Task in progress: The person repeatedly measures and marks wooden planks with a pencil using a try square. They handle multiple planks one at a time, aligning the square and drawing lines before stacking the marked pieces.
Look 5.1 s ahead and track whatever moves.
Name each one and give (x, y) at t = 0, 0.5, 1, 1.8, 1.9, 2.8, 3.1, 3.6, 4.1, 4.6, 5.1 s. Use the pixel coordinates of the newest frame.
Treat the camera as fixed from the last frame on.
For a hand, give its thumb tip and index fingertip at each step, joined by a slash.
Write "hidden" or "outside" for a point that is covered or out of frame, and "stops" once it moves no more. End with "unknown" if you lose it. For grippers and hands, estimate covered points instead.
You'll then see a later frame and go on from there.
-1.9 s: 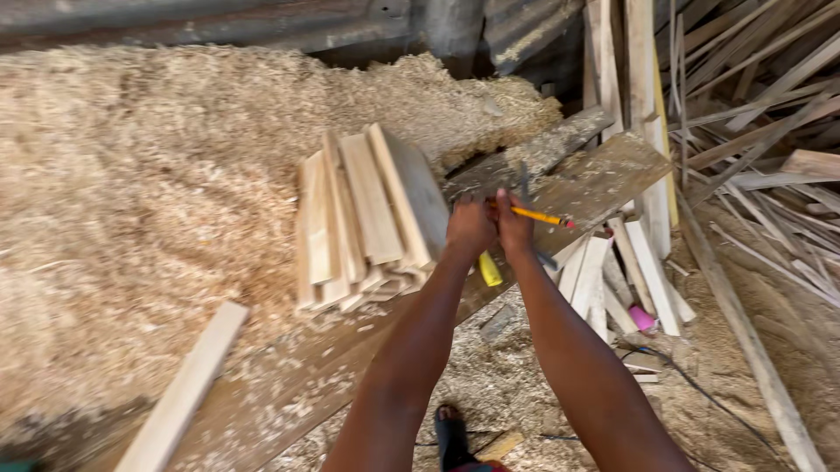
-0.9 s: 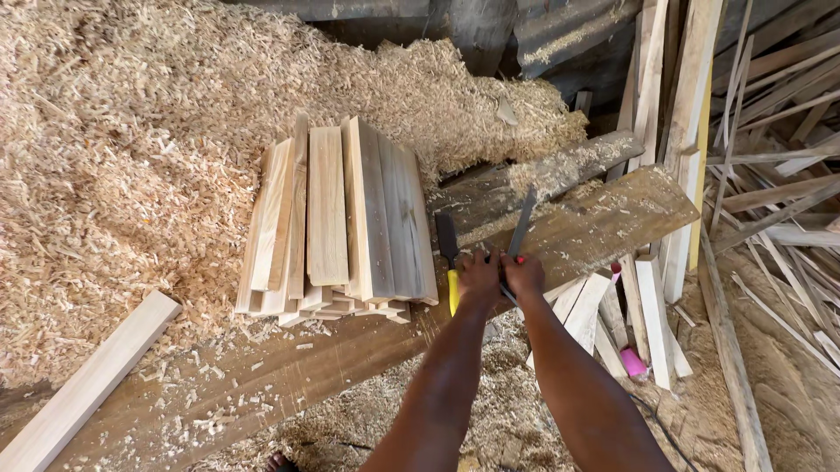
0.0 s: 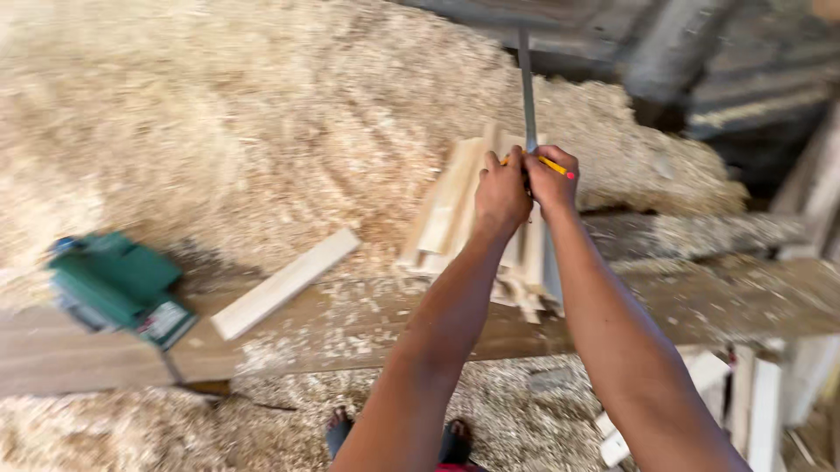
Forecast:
metal try square: (529, 111) (299, 153) (261, 181) (270, 173) (273, 172) (338, 235) (356, 262) (361, 283) (359, 289) (358, 289) (360, 301)
yellow pencil: (547, 163) (343, 193) (294, 217) (300, 196) (302, 194) (365, 261) (372, 281) (380, 299) (368, 305) (368, 303) (385, 293)
pale flat wooden plank: (286, 283) (286, 283) (286, 283) (286, 283) (286, 283) (286, 283) (286, 283) (286, 305) (277, 294) stops
left hand: (525, 190)/(520, 153) (326, 227)/(310, 193) (272, 257)/(261, 222) (249, 207)/(258, 214) (248, 198)/(260, 203) (318, 205)/(316, 205) (346, 269)/(345, 232) (329, 290)/(349, 250) (317, 298)/(340, 245) (328, 294)/(348, 254) (323, 291)/(349, 253)
right hand: (528, 156)/(526, 154) (320, 189)/(320, 192) (272, 218)/(277, 215) (265, 188)/(271, 183) (266, 184)/(274, 179) (351, 244)/(358, 244) (365, 264)/(368, 263) (370, 284)/(373, 288) (366, 287)/(368, 294) (362, 287)/(362, 289) (369, 278)/(367, 281)

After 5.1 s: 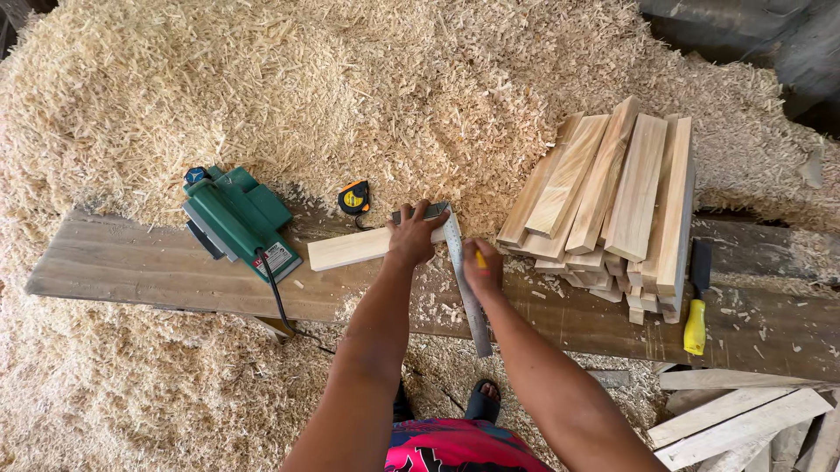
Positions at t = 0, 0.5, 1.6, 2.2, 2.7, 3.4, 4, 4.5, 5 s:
yellow pencil: (480, 258) (499, 241) (485, 237) (496, 250) (487, 233) (487, 233) (489, 243) (490, 251) (491, 261)
right hand: (467, 242)/(463, 244) (473, 225)/(471, 219) (463, 227)/(462, 219) (468, 244)/(468, 236) (467, 223)/(466, 217) (465, 225)/(464, 216) (467, 235)/(465, 226) (470, 245)/(469, 236) (472, 253)/(470, 246)

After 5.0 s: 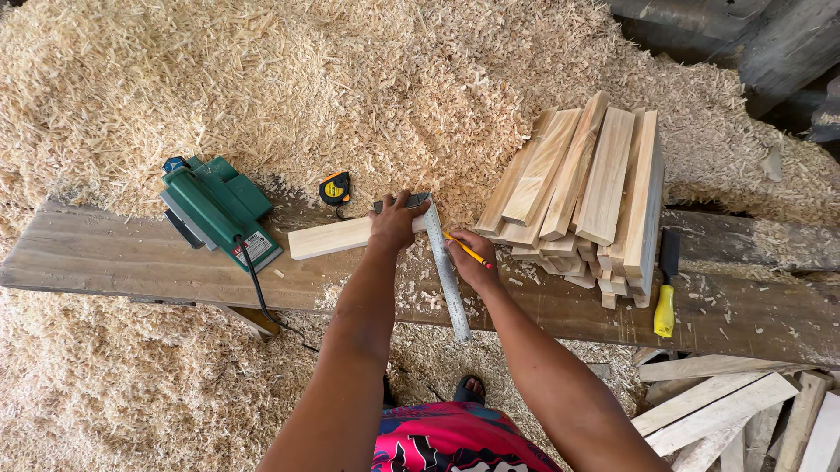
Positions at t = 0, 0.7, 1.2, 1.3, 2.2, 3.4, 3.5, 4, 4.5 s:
metal try square: (441, 253) (437, 247) (437, 245) (436, 245) (436, 238) (453, 207) (453, 207) (450, 199) (456, 215)
yellow pencil: (469, 250) (439, 269) (430, 265) (432, 262) (429, 218) (449, 195) (448, 195) (437, 194) (444, 204)
left hand: (408, 234)/(430, 205) (407, 237)/(430, 204) (403, 238)/(430, 203) (403, 240)/(429, 204) (404, 241)/(429, 205) (401, 239)/(409, 189) (402, 239)/(408, 190) (405, 240)/(404, 194) (388, 235)/(388, 206)
right hand: (450, 242)/(448, 237) (431, 265)/(446, 240) (432, 269)/(446, 240) (430, 268)/(447, 241) (430, 240)/(445, 238) (445, 217)/(459, 213) (445, 219)/(459, 218) (434, 234)/(447, 205) (414, 233)/(404, 199)

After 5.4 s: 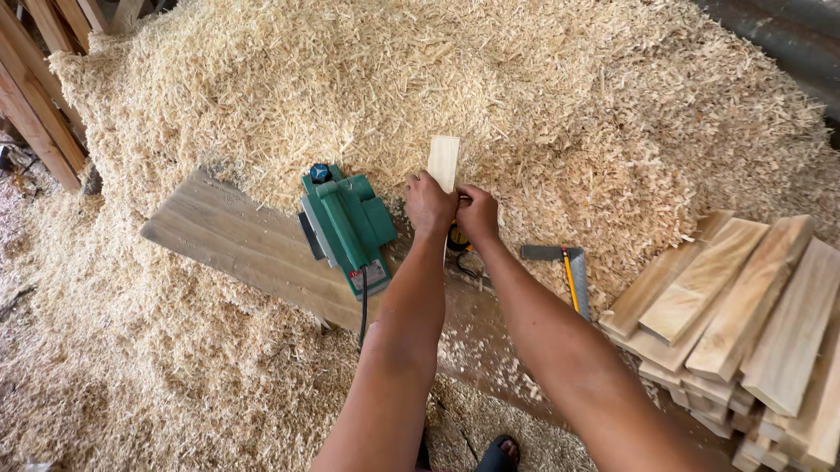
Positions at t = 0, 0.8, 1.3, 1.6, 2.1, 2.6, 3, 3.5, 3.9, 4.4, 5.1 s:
wooden plank with reddish grain: (752, 296) (752, 296) (752, 296) (752, 296) (752, 296) (775, 288) (768, 287) (760, 280) (745, 251) (631, 228) (574, 242)
left hand: (454, 194)/(428, 183) (450, 195)/(412, 174) (494, 184)/(472, 167) (568, 200)/(551, 179) (717, 249)/(696, 227) (779, 277)/(734, 267) (768, 279)/(737, 271) (761, 281)/(734, 271) (719, 247)/(693, 244) (626, 237)/(618, 210) (577, 244)/(575, 227)
right hand: (458, 196)/(456, 189) (453, 202)/(450, 189) (498, 186)/(500, 177) (574, 201)/(575, 196) (730, 256)/(731, 245) (783, 284)/(781, 268) (787, 287)/(786, 269) (791, 289)/(789, 277) (738, 258)/(744, 252) (622, 216)/(648, 225) (578, 226)/(576, 219)

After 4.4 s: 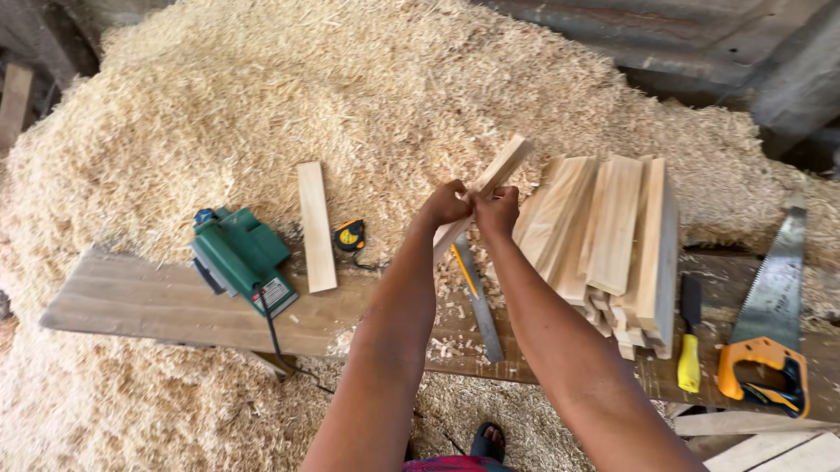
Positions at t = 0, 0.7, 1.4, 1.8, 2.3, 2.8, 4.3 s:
metal try square: (474, 282) (474, 282) (474, 282) (474, 282) (474, 282) (474, 282) (465, 252)
wooden plank with reddish grain: (472, 197) (436, 222) (384, 219) (368, 259) (377, 289) (377, 295) (377, 298)
left hand: (476, 206)/(469, 187) (444, 224)/(443, 211) (416, 224)/(375, 237) (374, 236)/(337, 271) (369, 277)/(335, 316) (357, 277)/(329, 327) (432, 258)/(431, 230)
right hand: (470, 190)/(495, 191) (441, 209)/(440, 203) (409, 264)/(422, 232) (417, 286)/(408, 252) (425, 297)/(399, 270) (417, 303)/(393, 278) (464, 261)/(474, 248)

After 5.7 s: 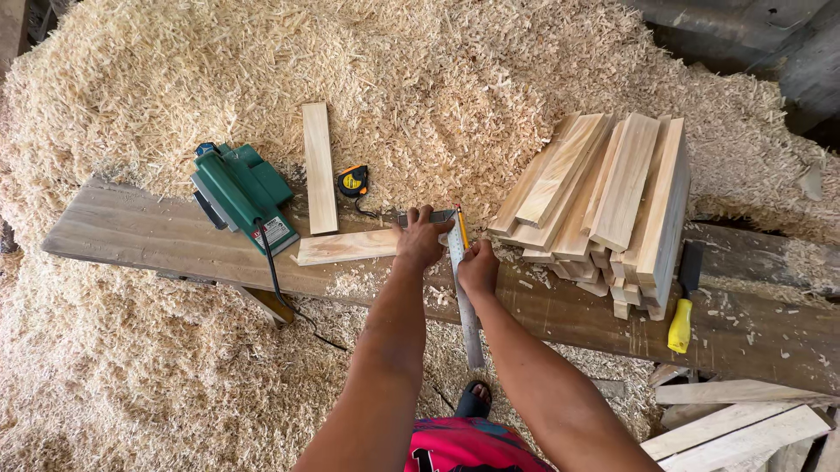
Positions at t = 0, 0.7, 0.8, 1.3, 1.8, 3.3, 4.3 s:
yellow pencil: (463, 229) (492, 220) (497, 218) (494, 230) (491, 238) (504, 240) (496, 257)
right hand: (467, 249)/(472, 251) (480, 216)/(487, 221) (481, 216)/(489, 221) (477, 219)/(485, 228) (472, 226)/(475, 229) (481, 218)/(482, 221) (476, 245)/(474, 245)

